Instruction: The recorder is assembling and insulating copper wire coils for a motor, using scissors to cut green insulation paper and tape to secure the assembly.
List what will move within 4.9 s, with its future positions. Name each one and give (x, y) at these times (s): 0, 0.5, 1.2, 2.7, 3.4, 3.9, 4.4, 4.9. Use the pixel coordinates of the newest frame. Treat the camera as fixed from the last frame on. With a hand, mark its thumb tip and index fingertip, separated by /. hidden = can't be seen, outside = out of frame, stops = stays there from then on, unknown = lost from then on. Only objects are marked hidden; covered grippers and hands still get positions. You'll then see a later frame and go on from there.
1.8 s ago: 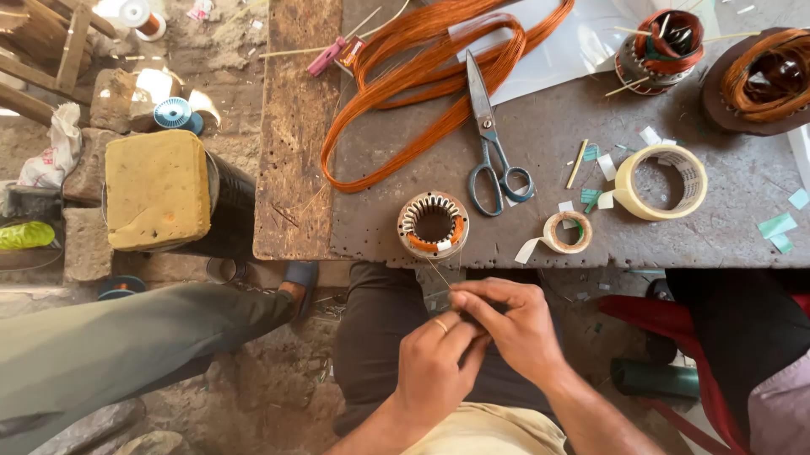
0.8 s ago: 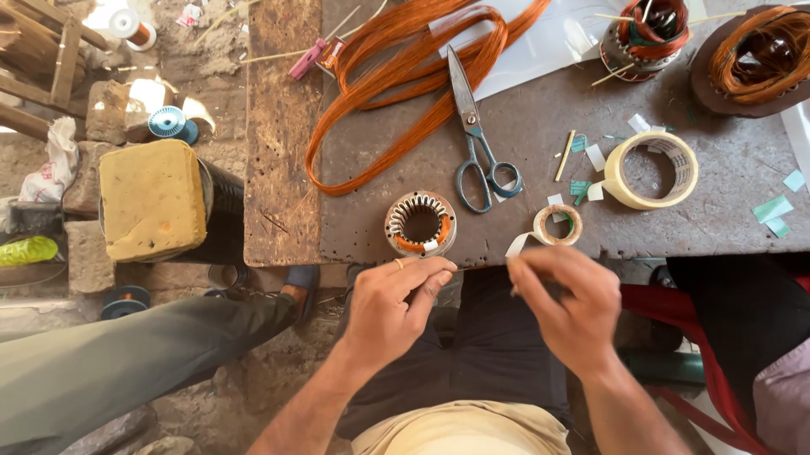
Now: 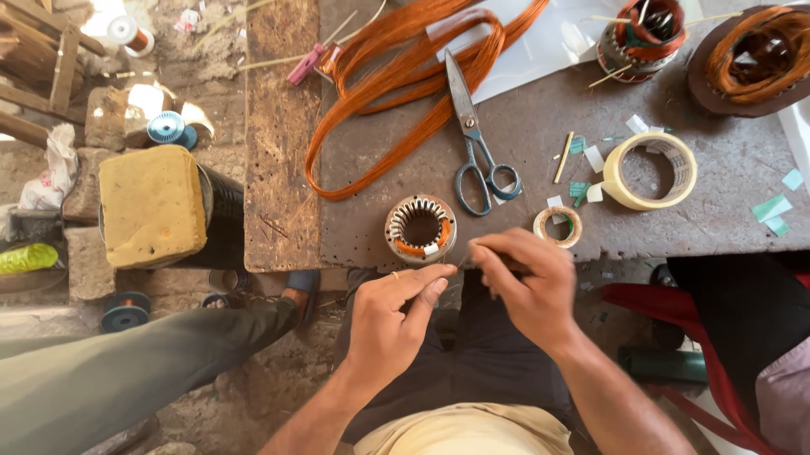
small motor stator with copper windings: (420, 229) (420, 229) (422, 238) (416, 230) (417, 229) (411, 228) (406, 235) (400, 239)
small white tape roll: (557, 226) (557, 226) (557, 226) (557, 226) (557, 226) (557, 230) (557, 234) (572, 217)
small dark sandpaper scrap: (490, 284) (498, 317) (488, 337) hidden hidden hidden (563, 231) hidden
left hand: (439, 284)/(448, 268) (427, 279)/(442, 258) (423, 249)/(383, 185) (414, 251)/(388, 173) (414, 248)/(392, 175) (407, 246)/(380, 177) (404, 259)/(363, 182) (323, 263)/(289, 210)
right hand: (478, 251)/(473, 247) (509, 295)/(496, 298) (488, 309)/(481, 317) (456, 223)/(446, 210) (458, 238)/(450, 234) (510, 213)/(502, 201) (567, 260)/(571, 235) (575, 239)/(581, 225)

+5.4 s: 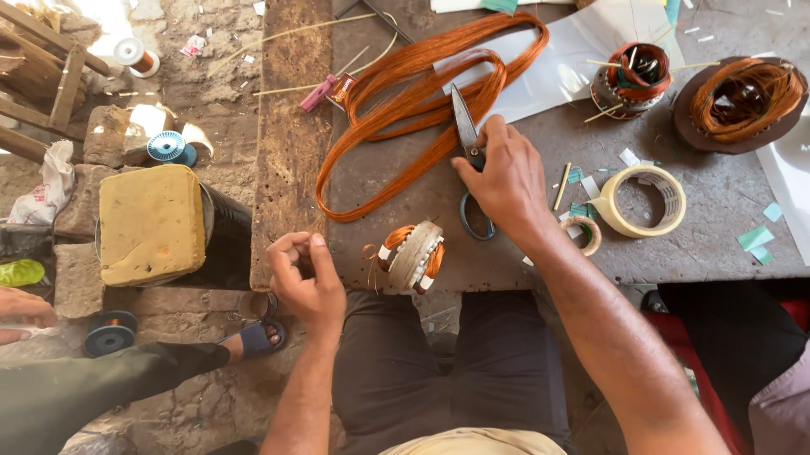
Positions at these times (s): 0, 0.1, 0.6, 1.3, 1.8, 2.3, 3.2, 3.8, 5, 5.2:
blue-handled scissors: (473, 154) (472, 153) (529, 150) (538, 163) stops
long copper wire coil: (405, 136) (405, 136) (405, 136) (414, 120) (413, 59) (613, 242) (517, 390) (474, 388) (453, 357) (462, 343)
left hand: (315, 238)/(307, 238) (315, 238)/(306, 237) (312, 238)/(304, 237) (320, 239)/(307, 242) (325, 237)/(316, 241) (330, 305)/(377, 277) (501, 434)/(497, 429) (411, 382)/(420, 384) (303, 354)/(311, 379) (321, 336)/(338, 351)
right hand: (457, 161)/(487, 145) (460, 157)/(487, 141) (516, 148)/(544, 142) (338, 218)/(341, 205) (386, 35)/(380, 40) outside (566, 398)/(553, 380) (544, 404)/(542, 382) (644, 365)/(623, 384) (628, 338)/(607, 349)

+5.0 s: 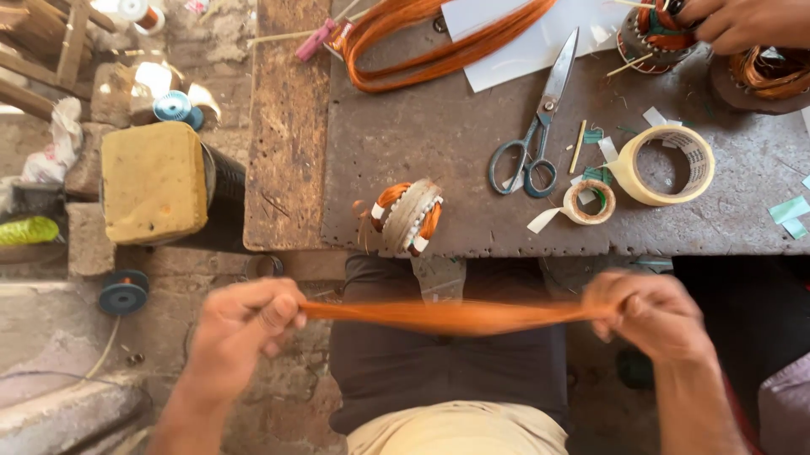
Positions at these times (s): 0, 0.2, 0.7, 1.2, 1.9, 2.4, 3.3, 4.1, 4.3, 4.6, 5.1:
long copper wire coil: (449, 316) (459, 303) (469, 305) (466, 293) (493, 297) (551, 322) (531, 281) (551, 291) (551, 319) (551, 333) (565, 336)
left hand: (288, 300)/(299, 326) (309, 284)/(327, 300) (406, 282)/(412, 311) (412, 270)/(425, 301) (460, 323)/(470, 316) (245, 203)/(262, 206) (368, 201)/(390, 190) (457, 290)/(459, 289) (481, 279)/(492, 271) (483, 291)/(493, 286) (447, 266)/(456, 258)
right hand: (645, 321)/(622, 341) (631, 298)/(609, 308) (592, 290)/(581, 280) (444, 338)/(444, 317) (494, 341)/(495, 321) (539, 352)/(547, 335) (501, 304)/(506, 293) (542, 324)/(551, 307) (536, 349)/(543, 330) (533, 363)/(536, 345) (556, 368)/(561, 348)

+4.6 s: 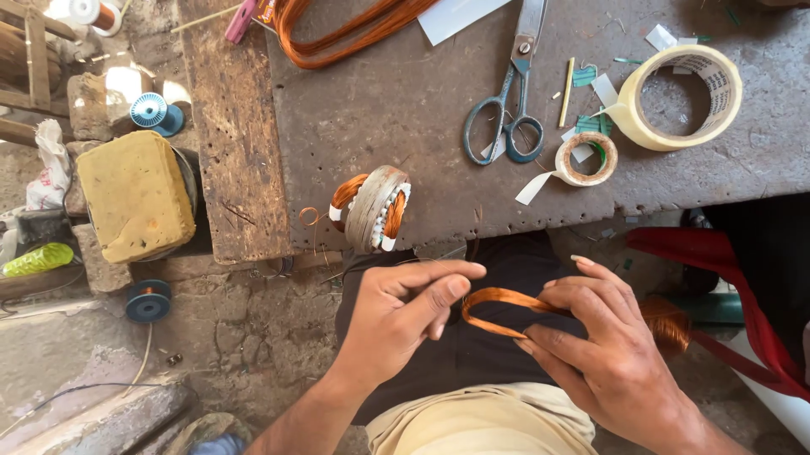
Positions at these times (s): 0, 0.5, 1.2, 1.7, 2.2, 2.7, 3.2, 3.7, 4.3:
long copper wire coil: (544, 313) (564, 312) (559, 281) (516, 268) (510, 266) (519, 257) (510, 241) (510, 235) (486, 231)
left hand: (457, 282)/(472, 272) (409, 264)/(421, 251) (214, 252)/(225, 246) (310, 189)/(316, 182) (360, 196)/(376, 182) (338, 187)/(348, 180) (341, 186)/(365, 169) (348, 184)/(363, 173) (336, 198)/(354, 185)
right hand: (528, 349)/(529, 329) (556, 348)/(559, 327) (544, 315)/(553, 297) (486, 296)/(491, 281) (471, 288)/(476, 275) (464, 272)/(471, 263) (448, 256)/(460, 251) (449, 249)/(459, 243) (435, 240)/(442, 229)

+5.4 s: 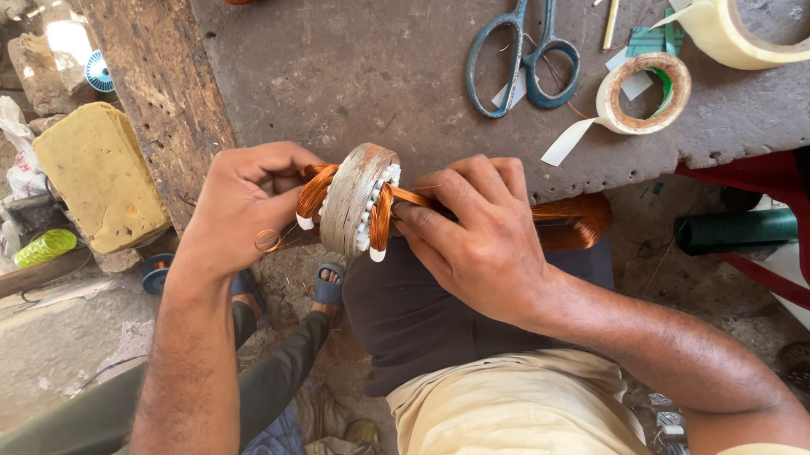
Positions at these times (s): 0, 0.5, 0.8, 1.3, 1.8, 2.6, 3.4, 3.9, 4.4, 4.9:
long copper wire coil: (449, 209) (445, 202) (442, 202) (433, 204) (434, 204) (442, 209) stops
small white tape roll: (643, 92) (643, 92) (643, 92) (643, 92) (643, 92) (647, 107) (574, 84) stops
small green insulation paper piece: (656, 39) (656, 39) (656, 39) (656, 39) (656, 39) (656, 39) (656, 39) (653, 23) (677, 104) (675, 144)
left hand: (326, 188)/(333, 177) (335, 195)/(340, 177) (331, 186)/(333, 179) (331, 184)/(330, 182) (330, 185)/(329, 173) (253, 207)/(221, 171) (235, 200)/(213, 173) (230, 189)/(211, 162) (229, 183)/(215, 158) (230, 183)/(216, 160)
right hand: (406, 229)/(404, 209) (408, 222)/(406, 204) (407, 222)/(407, 209) (413, 231)/(403, 211) (420, 245)/(413, 224) (643, 173)/(667, 140) (708, 73)/(709, 30) (674, 49)/(680, 5) (696, 120)/(699, 85) (687, 158)/(688, 127)

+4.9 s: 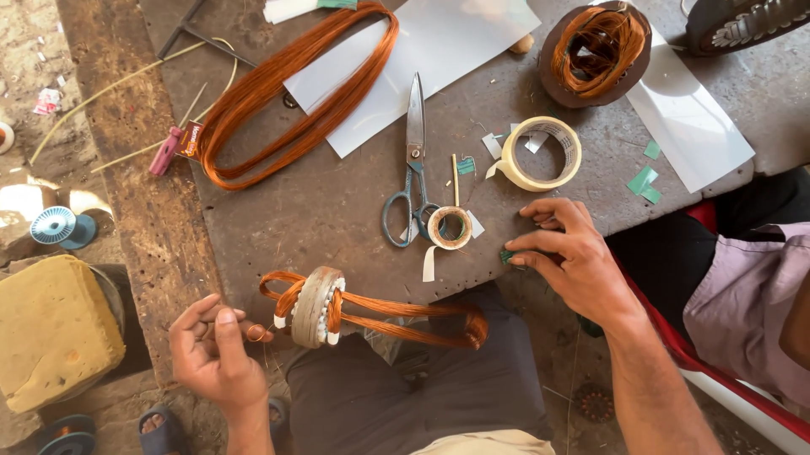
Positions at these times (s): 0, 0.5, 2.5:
small green insulation paper piece: (511, 255) (531, 209) (439, 402)
left hand: (224, 314)/(214, 298) (221, 317)/(211, 303) (425, 407)/(421, 397)
right hand: (514, 262)/(508, 247) (532, 221)/(543, 198) unknown

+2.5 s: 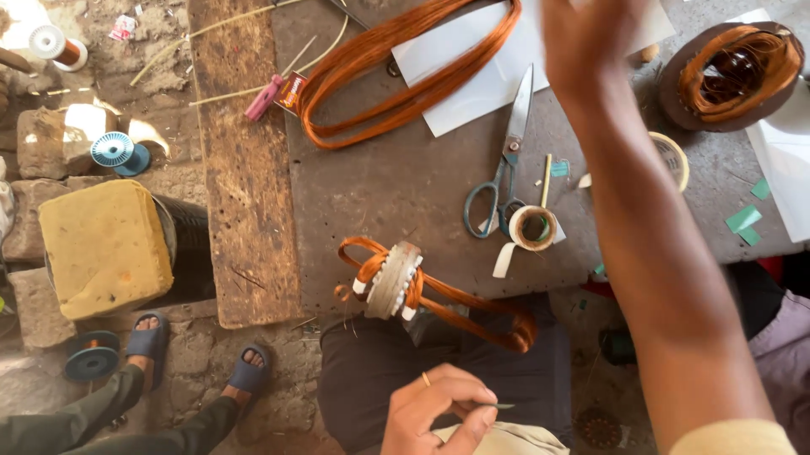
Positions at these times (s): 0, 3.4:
left hand: (488, 409)/(486, 397) outside

